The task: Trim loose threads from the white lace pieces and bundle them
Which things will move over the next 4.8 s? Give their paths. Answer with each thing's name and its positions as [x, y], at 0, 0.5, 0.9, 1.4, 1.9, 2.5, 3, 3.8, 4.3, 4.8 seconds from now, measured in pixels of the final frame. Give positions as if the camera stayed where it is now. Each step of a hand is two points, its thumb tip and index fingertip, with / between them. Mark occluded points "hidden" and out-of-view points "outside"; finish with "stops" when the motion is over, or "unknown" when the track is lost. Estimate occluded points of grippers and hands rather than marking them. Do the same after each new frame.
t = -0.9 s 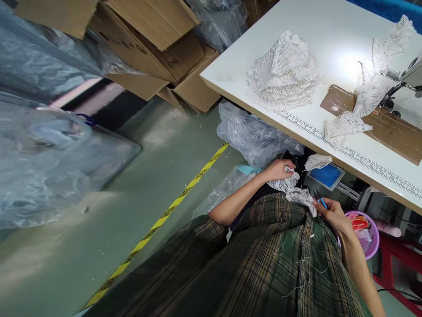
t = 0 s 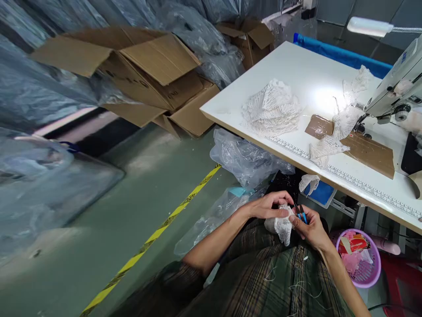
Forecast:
blue thread snips: [301, 214] [310, 202] [325, 192] [306, 223] [300, 200] [294, 201] [297, 203] [302, 206] [309, 202] [307, 198]
small bundle of white lace pieces: [282, 224] [281, 202] [272, 195] [279, 229] [279, 212] [280, 209] [277, 217] [284, 211] [287, 211] [289, 212]
chain of stitched white lace pieces: [342, 128] [342, 127] [341, 129] [326, 144] [326, 138] stops
left hand: [291, 217]/[290, 207] [289, 189]/[290, 180] [310, 190]/[307, 193] [294, 211]/[292, 215] [292, 207]/[290, 201] [289, 207]/[290, 206] [289, 214]/[289, 215] [296, 210]/[294, 192] [297, 208]/[299, 197] [302, 206]/[294, 207]
right hand: [288, 215]/[290, 216] [302, 198]/[296, 191] [310, 184]/[311, 187] [292, 221]/[286, 224] [302, 200]/[295, 216] [295, 196]/[291, 207] [288, 206]/[290, 215] [289, 210]/[291, 211] [297, 204]/[296, 208] [295, 199]/[293, 201]

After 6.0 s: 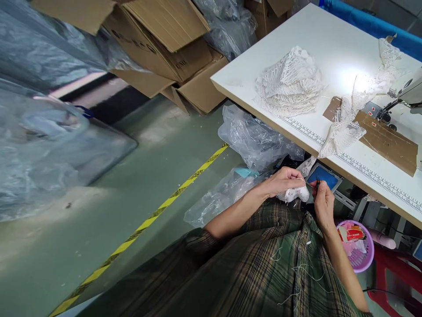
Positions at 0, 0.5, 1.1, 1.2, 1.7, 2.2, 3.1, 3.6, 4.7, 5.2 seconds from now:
blue thread snips: [318, 184] [331, 181] [323, 194] [320, 198] [317, 183] [311, 181] [320, 180] [305, 185] [338, 199] [320, 195]
small bundle of white lace pieces: [295, 193] [287, 188] [285, 187] [286, 187] [289, 189] [289, 188] [288, 193] [288, 193] [292, 187] [296, 190]
chain of stitched white lace pieces: [345, 125] [347, 126] [345, 129] [343, 131] [343, 134] [343, 133] [343, 135] [353, 122] stops
left hand: [309, 186]/[302, 188] [312, 167]/[309, 167] [307, 175]/[314, 161] [309, 181]/[319, 168] [308, 182]/[308, 181] [308, 181]/[305, 182] [296, 194]/[305, 178] [295, 184]/[301, 175] [291, 183]/[292, 184] [309, 191]/[313, 178]
right hand: [320, 181]/[309, 188] [326, 172]/[321, 167] [312, 187]/[310, 190] [310, 192]/[307, 196] [321, 180]/[310, 190] [315, 177]/[307, 187] [313, 178]/[310, 181] [295, 186]/[290, 181] [330, 189]/[322, 191] [309, 191]/[305, 197]

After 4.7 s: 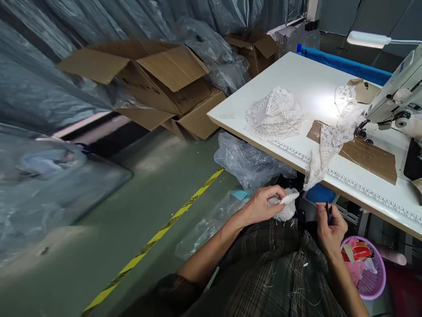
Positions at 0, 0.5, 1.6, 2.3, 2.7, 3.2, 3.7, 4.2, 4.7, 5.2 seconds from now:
blue thread snips: [329, 213] [312, 211] [301, 202] [303, 202] [306, 206] [310, 210] [316, 215] [312, 206] [309, 198] [321, 201]
small bundle of white lace pieces: [285, 205] [288, 208] [286, 208] [286, 208] [286, 209] [278, 202] [287, 210] [288, 211] stops
chain of stitched white lace pieces: [333, 139] [333, 139] [333, 139] [333, 139] [333, 139] [324, 151] [330, 151] stops
left hand: [283, 201]/[284, 202] [300, 208]/[304, 194] [302, 203]/[295, 204] [304, 201]/[297, 203] [302, 201]/[297, 203] [291, 186]/[293, 178] [310, 207]/[309, 207] [306, 202]/[303, 204] [304, 207]/[302, 209] [306, 208]/[302, 210]
right hand: [320, 204]/[314, 206] [300, 208]/[299, 214] [304, 201]/[302, 216] [307, 198]/[304, 214] [316, 194]/[311, 191] [302, 214]/[306, 224] [313, 215]/[313, 228] [314, 196]/[307, 207] [307, 199]/[303, 210] [311, 197]/[307, 198]

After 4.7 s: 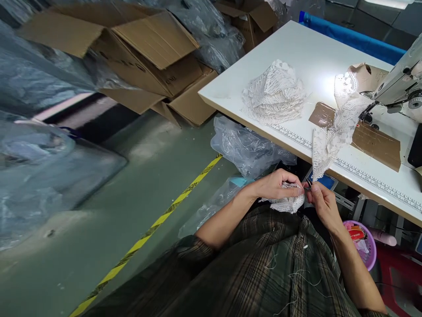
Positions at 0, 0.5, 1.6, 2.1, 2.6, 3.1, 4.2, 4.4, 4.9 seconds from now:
blue thread snips: [310, 184] [323, 187] [396, 159] stops
small bundle of white lace pieces: [288, 201] [287, 200] [290, 199] [283, 193] [288, 202] [294, 203] [295, 202] [296, 199] [296, 196]
left hand: [304, 194]/[302, 195] [306, 195]/[302, 196] [313, 189]/[310, 190] [286, 197]/[288, 183] [294, 203]/[304, 178] [295, 200]/[300, 189] [300, 193]/[298, 191] [301, 196]/[301, 193] [302, 195]/[299, 194]
right hand: [308, 185]/[302, 197] [311, 183]/[307, 185] [331, 186]/[330, 174] [312, 192]/[309, 194] [305, 185]/[306, 185] [300, 202]/[303, 204] [305, 193]/[303, 198] [308, 193]/[306, 198] [308, 197]/[306, 199]

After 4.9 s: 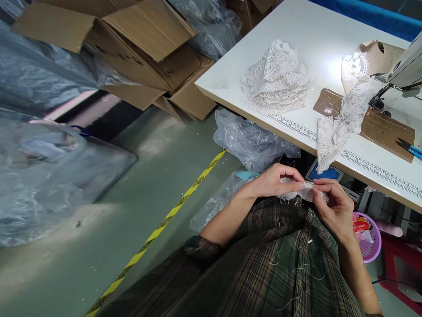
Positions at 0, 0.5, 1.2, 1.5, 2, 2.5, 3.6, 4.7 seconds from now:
left hand: [307, 189]/[304, 188] [306, 190]/[302, 180] [308, 188]/[301, 187] [309, 182]/[296, 182] [307, 187]/[309, 170] [304, 188]/[303, 183] [305, 186]/[301, 184] [311, 184]/[307, 182]
right hand: [313, 191]/[311, 192] [313, 188]/[312, 192] [314, 191]/[314, 194] [312, 190]/[313, 194] [308, 189]/[311, 181] [310, 187]/[307, 180] [305, 188]/[306, 177] [315, 184]/[314, 177]

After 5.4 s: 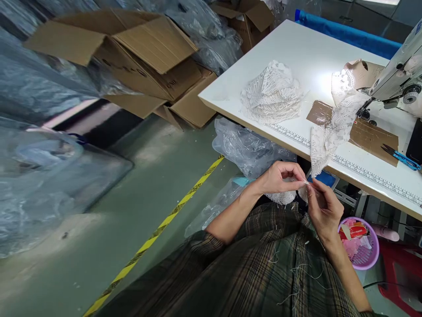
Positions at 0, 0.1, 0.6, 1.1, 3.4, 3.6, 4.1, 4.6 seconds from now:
blue thread snips: [400, 157] [400, 157] [400, 157] [400, 157] [400, 157] [389, 155] [393, 165] [315, 189]
small bundle of white lace pieces: [288, 192] [288, 192] [289, 190] [292, 189] [275, 185] stops
chain of stitched white lace pieces: [336, 129] [336, 129] [336, 129] [336, 129] [329, 135] stops
left hand: [306, 186]/[301, 185] [306, 185]/[300, 183] [303, 187]/[302, 172] [301, 183]/[299, 170] [298, 185]/[307, 204] [296, 184]/[308, 200] [299, 187]/[305, 208] [303, 203]/[294, 212]
right hand: [309, 188]/[308, 181] [309, 188]/[308, 180] [307, 188]/[307, 180] [308, 188]/[310, 178] [407, 158]/[411, 143] [382, 159]/[385, 149] [400, 158]/[391, 165] [305, 185]/[304, 189]

